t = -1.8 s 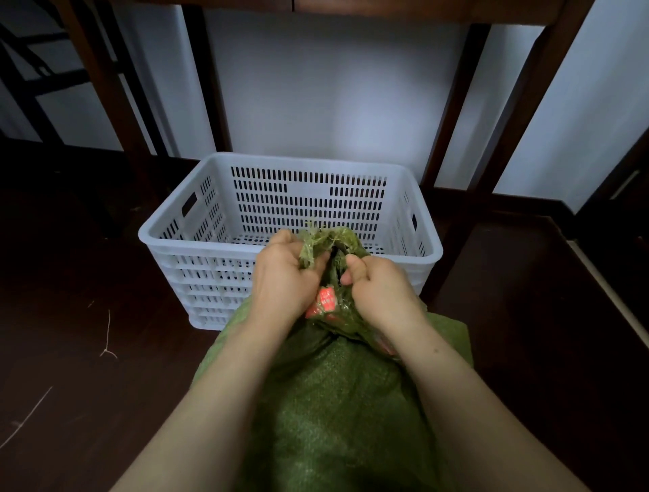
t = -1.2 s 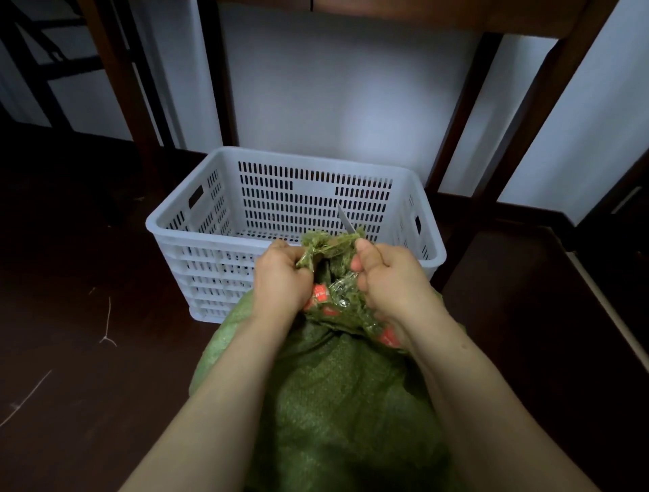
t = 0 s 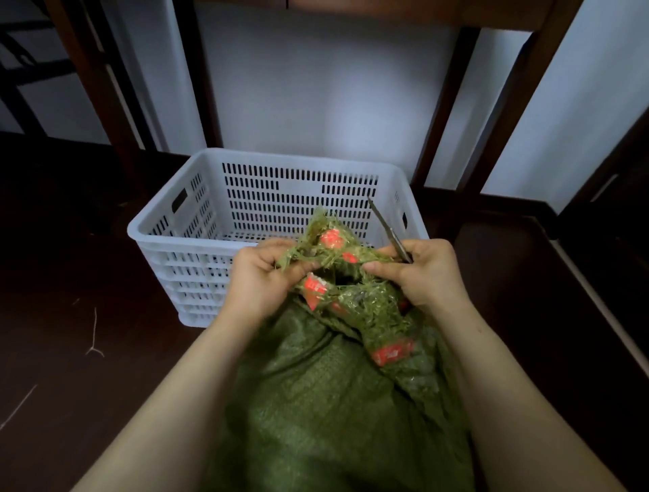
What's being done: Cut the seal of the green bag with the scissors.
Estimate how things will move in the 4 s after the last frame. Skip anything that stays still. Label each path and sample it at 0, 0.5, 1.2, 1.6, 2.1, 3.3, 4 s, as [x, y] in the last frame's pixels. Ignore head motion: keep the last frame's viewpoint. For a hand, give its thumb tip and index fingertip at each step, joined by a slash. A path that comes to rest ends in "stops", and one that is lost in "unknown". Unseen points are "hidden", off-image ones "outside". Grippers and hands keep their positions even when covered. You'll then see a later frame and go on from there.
green woven sack: [340, 380] [336, 369] [352, 367] [350, 380] [344, 381] [344, 383] [362, 387]
slim metal utility knife: [396, 241] [382, 225] [406, 212] [389, 220] [440, 234] [443, 233] [429, 211]
left hand: [315, 264]/[316, 250] [322, 258]/[318, 217] [339, 261]/[332, 207] [354, 261]/[336, 203] [333, 263]/[317, 208] [334, 246]/[327, 249] [372, 259]/[331, 165]
right hand: [360, 265]/[371, 254] [344, 243]/[362, 245] [361, 230]/[378, 231] [350, 243]/[362, 236] [389, 223]/[400, 231] [409, 233]/[414, 241] [404, 215]/[401, 228]

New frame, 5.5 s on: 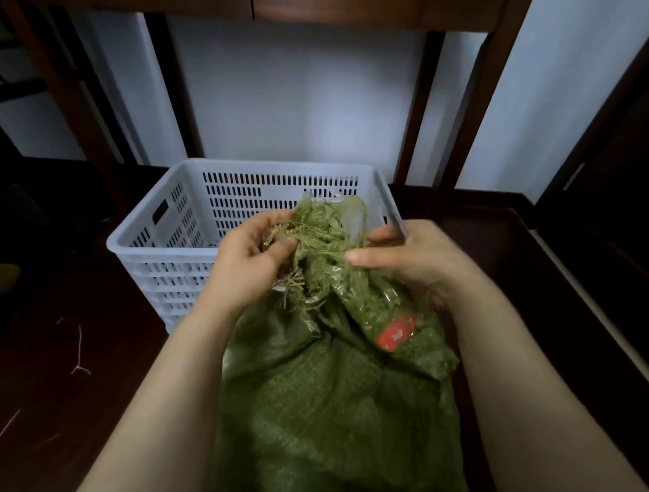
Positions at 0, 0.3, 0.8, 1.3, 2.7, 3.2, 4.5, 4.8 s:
green woven sack: [340, 370] [332, 376] [327, 378] [318, 368] [330, 402] [336, 385] [335, 383] [330, 387]
slim metal utility knife: [396, 218] [370, 228] [392, 236] [365, 208] [405, 257] [410, 183] [417, 204] [361, 242]
left hand: [293, 241]/[296, 215] [311, 279]/[302, 231] [278, 291]/[290, 252] [281, 262]/[285, 198] [336, 323]/[345, 265] [327, 264]/[317, 213] [314, 270]/[311, 261] [322, 251]/[308, 257]
right hand: [343, 260]/[360, 248] [347, 274]/[346, 262] [372, 277]/[376, 255] [319, 244]/[321, 196] [376, 281]/[386, 275] [370, 189]/[376, 212] [364, 221]/[373, 207] [326, 269]/[328, 255]

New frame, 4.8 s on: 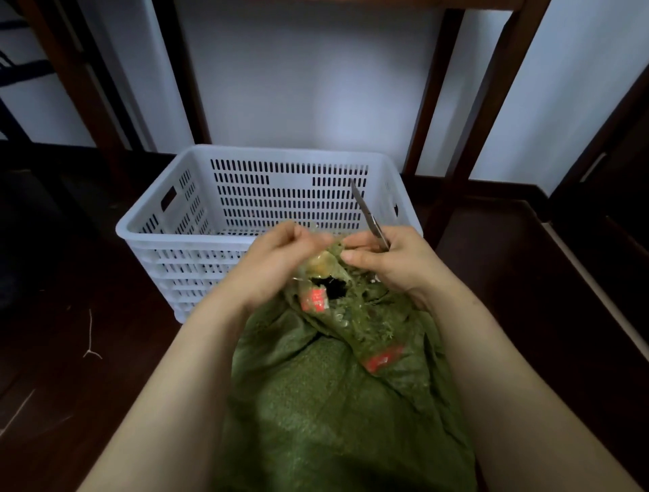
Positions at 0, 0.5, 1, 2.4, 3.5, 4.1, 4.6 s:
green woven sack: [343, 377] [341, 379] [332, 388] [343, 358] [344, 371] [342, 375] [349, 375]
slim metal utility knife: [376, 230] [377, 218] [322, 246] [461, 222] [400, 207] [440, 225] [438, 204]
left hand: [337, 239]/[321, 245] [325, 222]/[330, 223] [273, 234]/[274, 257] [295, 221]/[299, 232] [351, 258]/[302, 269] [320, 264]/[323, 233] [338, 282]/[344, 263]
right hand: [339, 258]/[341, 243] [335, 249]/[349, 242] [289, 287]/[305, 282] [421, 230]/[428, 223] [359, 234]/[368, 232] [398, 239]/[409, 237] [393, 231]/[397, 222]

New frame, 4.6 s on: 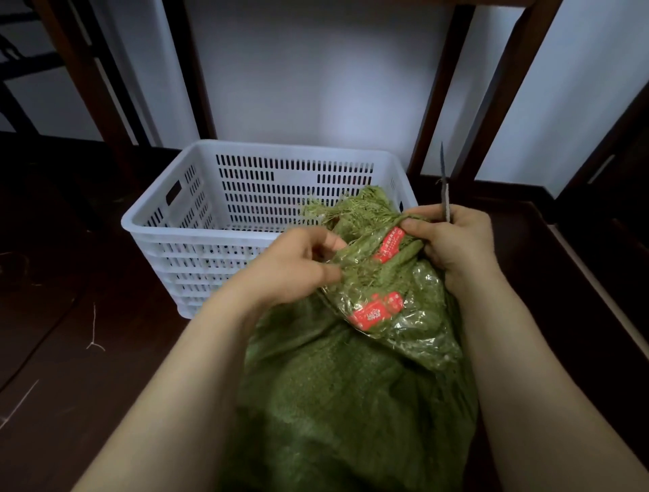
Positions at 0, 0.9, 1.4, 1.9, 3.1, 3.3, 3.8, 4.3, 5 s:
green woven sack: [353, 370] [348, 367] [338, 369] [342, 363] [344, 368] [343, 369] [334, 373] [328, 376] [337, 372]
slim metal utility knife: [446, 201] [384, 214] [361, 230] [395, 235] [405, 257] [397, 255] [372, 265] [383, 271] [397, 280]
left hand: [344, 277]/[351, 258] [333, 242]/[328, 220] [322, 240]/[326, 223] [333, 269]/[326, 264] [352, 272]/[370, 237] [357, 276]/[379, 237] [356, 276]/[377, 237] [345, 265]/[375, 243] [363, 276]/[350, 243]
right hand: [400, 227]/[405, 218] [335, 258]/[349, 245] [330, 259]/[338, 253] [370, 216]/[359, 237] [414, 254]/[413, 278] [405, 255]/[407, 277] [394, 275]/[388, 274] [396, 298]/[384, 305] [407, 282]/[409, 308]

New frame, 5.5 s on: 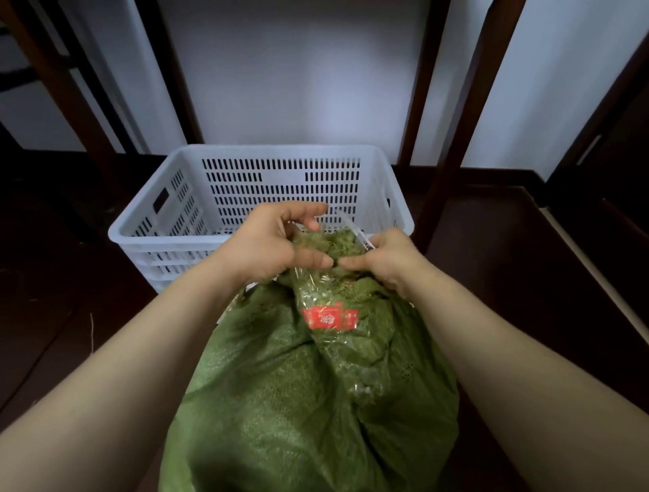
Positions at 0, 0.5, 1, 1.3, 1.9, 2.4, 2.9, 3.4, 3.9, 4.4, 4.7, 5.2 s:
green woven sack: [319, 365] [322, 345] [328, 342] [322, 345] [327, 335] [329, 327] [332, 319] [355, 331] [353, 345] [364, 332] [363, 338] [342, 338]
slim metal utility knife: [363, 238] [401, 170] [394, 184] [385, 173] [409, 187] [396, 148] [404, 173] [424, 159] [411, 184] [416, 158] [417, 148] [417, 133]
left hand: [330, 267]/[324, 203] [300, 268]/[299, 260] [265, 199]/[237, 155] [316, 262]/[290, 265] [338, 245]/[328, 189] [300, 259]/[324, 224] [266, 152]/[232, 125] [341, 225]/[338, 224] [372, 238]/[329, 288] [405, 224]/[343, 217] [374, 202]/[372, 208] [288, 225]/[292, 214]
right hand: [332, 263]/[347, 256] [377, 188]/[390, 187] [365, 177]/[380, 182] [360, 197]/[371, 200] [375, 193]/[380, 190] [361, 164]/[372, 162] [372, 163]/[388, 165] [396, 172]/[411, 171] [387, 170]/[393, 172] [378, 141]/[375, 146] [351, 160]/[350, 167] [401, 158]/[386, 152]

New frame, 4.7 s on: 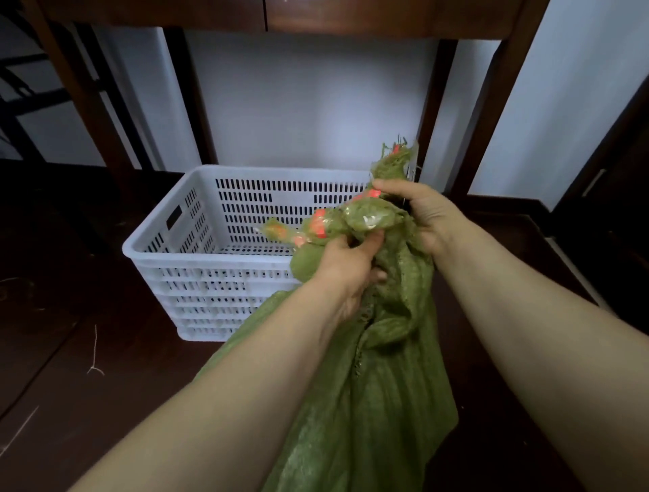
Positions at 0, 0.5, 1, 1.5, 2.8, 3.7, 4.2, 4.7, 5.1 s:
green woven sack: [370, 365] [348, 364] [346, 374] [344, 384] [320, 380] [319, 376] [306, 379] [307, 381] [305, 385]
slim metal utility knife: [426, 182] [427, 167] [386, 198] [388, 207] [378, 231] [365, 224] [357, 228] [361, 233] [370, 221]
left hand: [384, 231]/[381, 236] [299, 249]/[304, 239] [331, 251]/[316, 247] [333, 279]/[327, 274] [290, 264]/[288, 251] [315, 223]/[306, 221] [296, 221]/[294, 237] [283, 220]/[286, 227] [325, 246]/[317, 235]
right hand: [363, 191]/[361, 196] [410, 190]/[396, 184] [370, 192]/[390, 227] [380, 202]/[396, 219] [354, 279]/[357, 257] [319, 234]/[345, 246] [307, 249]/[330, 240] [324, 260]/[334, 244] [321, 248]/[345, 228]

